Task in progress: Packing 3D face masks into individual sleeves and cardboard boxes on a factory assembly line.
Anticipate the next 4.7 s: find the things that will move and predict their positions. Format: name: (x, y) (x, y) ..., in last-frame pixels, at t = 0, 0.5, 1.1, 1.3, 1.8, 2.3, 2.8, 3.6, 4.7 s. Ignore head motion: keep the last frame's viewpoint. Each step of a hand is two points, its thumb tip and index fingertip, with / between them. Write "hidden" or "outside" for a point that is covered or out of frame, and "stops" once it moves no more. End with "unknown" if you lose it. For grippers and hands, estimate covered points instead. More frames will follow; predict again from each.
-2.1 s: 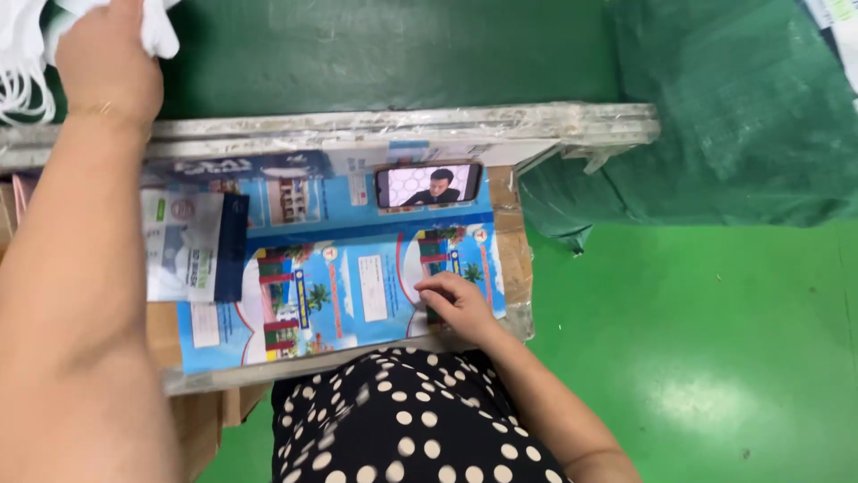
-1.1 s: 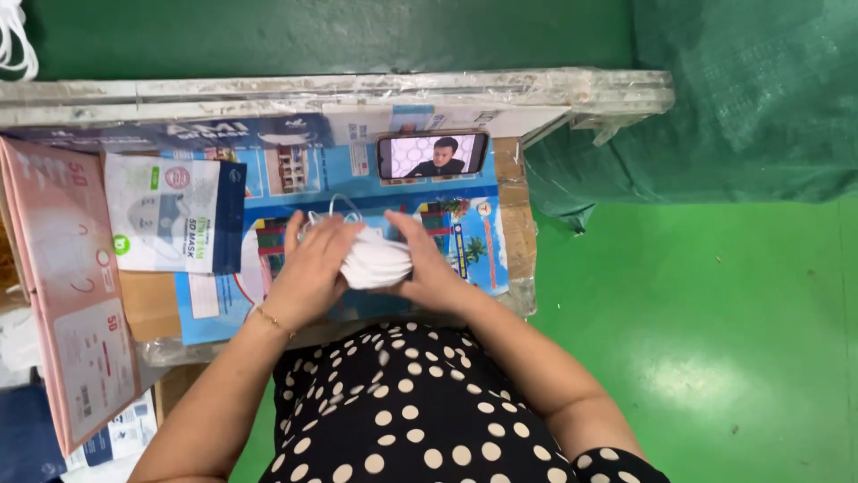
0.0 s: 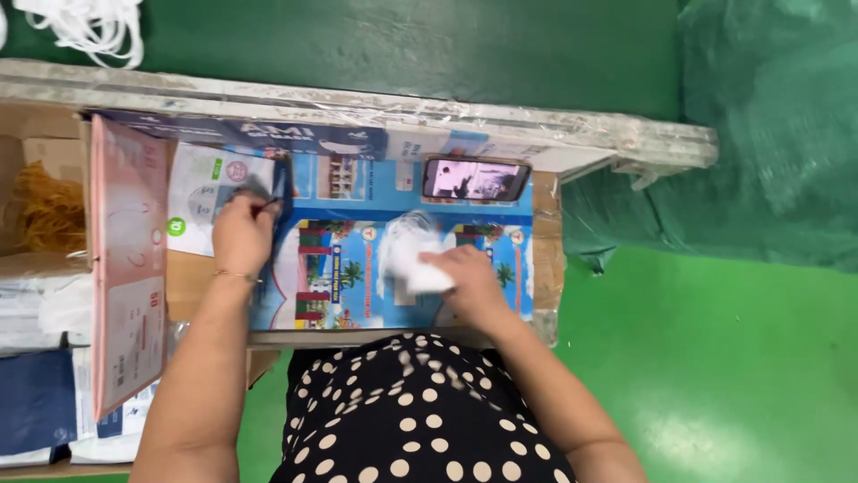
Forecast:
stack of white masks: (413, 258) (390, 275) (408, 296) hidden hidden hidden hidden hidden hidden
white and navy mask pouch: (221, 199) (340, 233) (391, 299) (388, 289) (396, 301) (405, 307) (404, 310) hidden hidden
stack of white and navy mask pouches: (60, 400) (60, 400) (60, 400) (60, 400) (60, 400) (60, 400) (60, 400) (94, 378) hidden
left hand: (276, 208)/(263, 204) (385, 273)/(372, 263) (397, 277)/(395, 268) (372, 254)/(371, 251) (379, 277)/(380, 262) (387, 286)/(391, 277) (385, 287)/(383, 280) (108, 409)/(109, 405) unknown
right hand: (441, 275)/(430, 254) (398, 277)/(405, 258) (404, 302)/(400, 284) (398, 308)/(401, 292) (411, 303)/(409, 287) (414, 295)/(421, 290) (430, 301)/(435, 294) (420, 271)/(415, 264) (404, 324)/(391, 313)

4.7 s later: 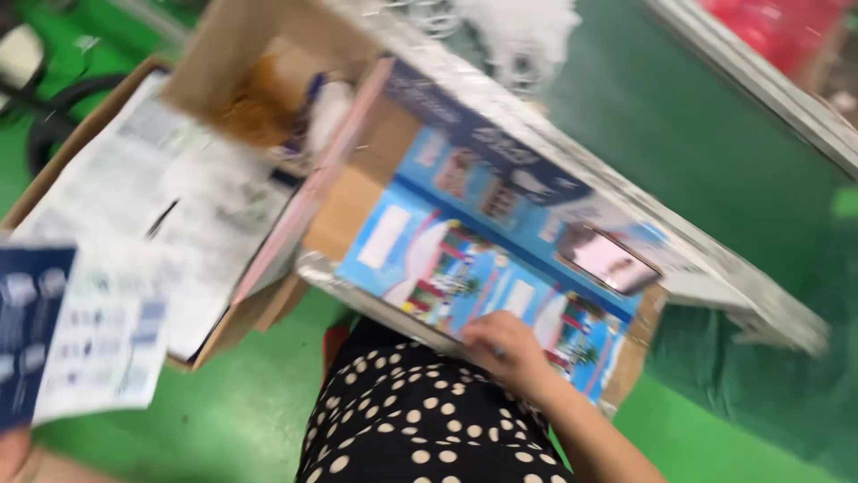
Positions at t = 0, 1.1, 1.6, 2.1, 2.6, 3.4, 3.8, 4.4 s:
stack of white and navy mask pouches: hidden (384, 212) (406, 206) (455, 222) stops
stack of white masks: (523, 34) (523, 34) (523, 34) (523, 34) (523, 34) (603, 302) (578, 325) (717, 461)
white and navy mask pouch: hidden (369, 206) (395, 200) (444, 209) (444, 209) (444, 209) (444, 209) (401, 204)
right hand: (467, 345)/(462, 331) (474, 327)/(473, 323) (479, 331)/(480, 328) (461, 327)/(462, 306) (494, 301)/(499, 287) (517, 313)/(524, 268) (481, 320)/(503, 289) (524, 344)/(522, 326)

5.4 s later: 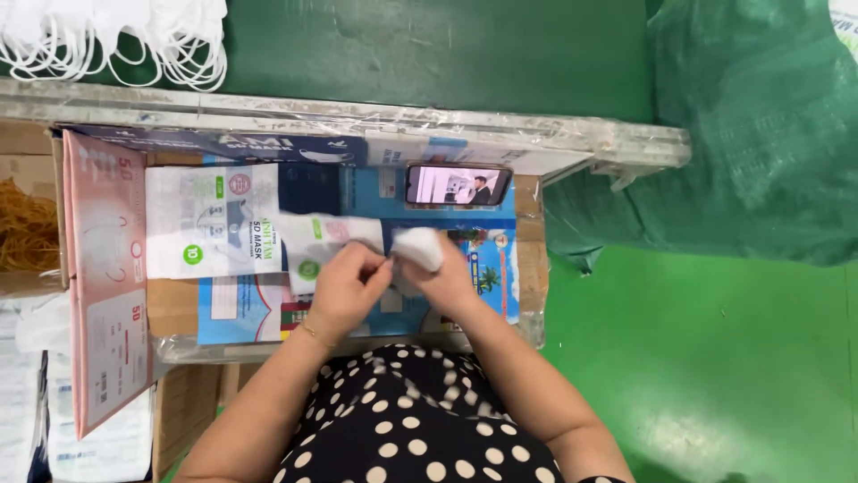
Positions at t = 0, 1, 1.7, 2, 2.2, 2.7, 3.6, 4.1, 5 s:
white and navy mask pouch: (332, 248) (397, 300) hidden hidden hidden hidden hidden hidden hidden
stack of white masks: (174, 32) (174, 32) outside (310, 21) (407, 232) (400, 267) (439, 250) (362, 267) hidden
white and navy mask pouch: (221, 219) (221, 219) (221, 219) (221, 219) (221, 219) (221, 219) (211, 220) (314, 214) (384, 283)
left hand: (389, 269)/(381, 268) (388, 273)/(384, 265) (226, 44)/outside (283, 77)/(288, 34) (368, 247)/(384, 206) (377, 287)/(404, 218) (288, 219)/(280, 197) (352, 253)/(341, 241) (356, 233)/(355, 231)
right hand: (406, 259)/(411, 243) (405, 276)/(402, 259) (639, 215)/(627, 193) (496, 242)/(507, 204) (427, 257)/(446, 201) (398, 284)/(408, 232) (462, 249)/(451, 243) (378, 258)/(385, 238) (392, 288)/(390, 259)

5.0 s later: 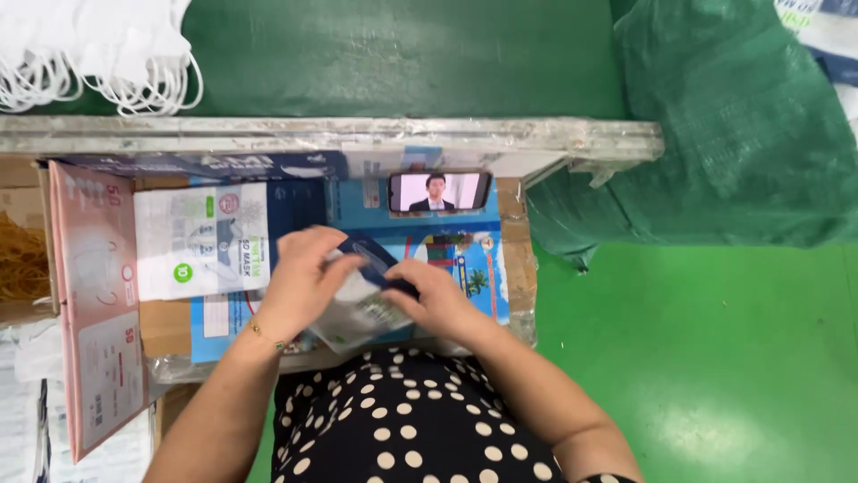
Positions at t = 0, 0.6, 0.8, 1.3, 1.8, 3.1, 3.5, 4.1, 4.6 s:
white and navy mask pouch: (359, 298) (376, 305) (581, 120) hidden hidden hidden hidden hidden hidden
stack of white masks: (141, 48) (141, 48) (141, 48) (262, 51) (383, 275) (416, 252) (327, 285) (377, 276) hidden
white and navy mask pouch: (212, 239) (212, 239) (212, 239) (212, 239) (212, 239) (198, 245) (274, 238) (345, 308) (351, 318)
left hand: (346, 254)/(346, 252) (368, 276)/(366, 265) (271, 155)/(236, 114) (246, 95)/(249, 68) (366, 298)/(369, 233) (278, 241)/(271, 226) (329, 275)/(319, 264) (357, 262)/(349, 241) (360, 264)/(355, 267)
right hand: (384, 306)/(381, 278) (416, 288)/(414, 279) (588, 209)/(586, 198) (498, 240)/(516, 203) (397, 296)/(416, 243) (421, 270)/(419, 264) (354, 289)/(361, 264) (381, 308)/(375, 295) (378, 304)/(374, 298)

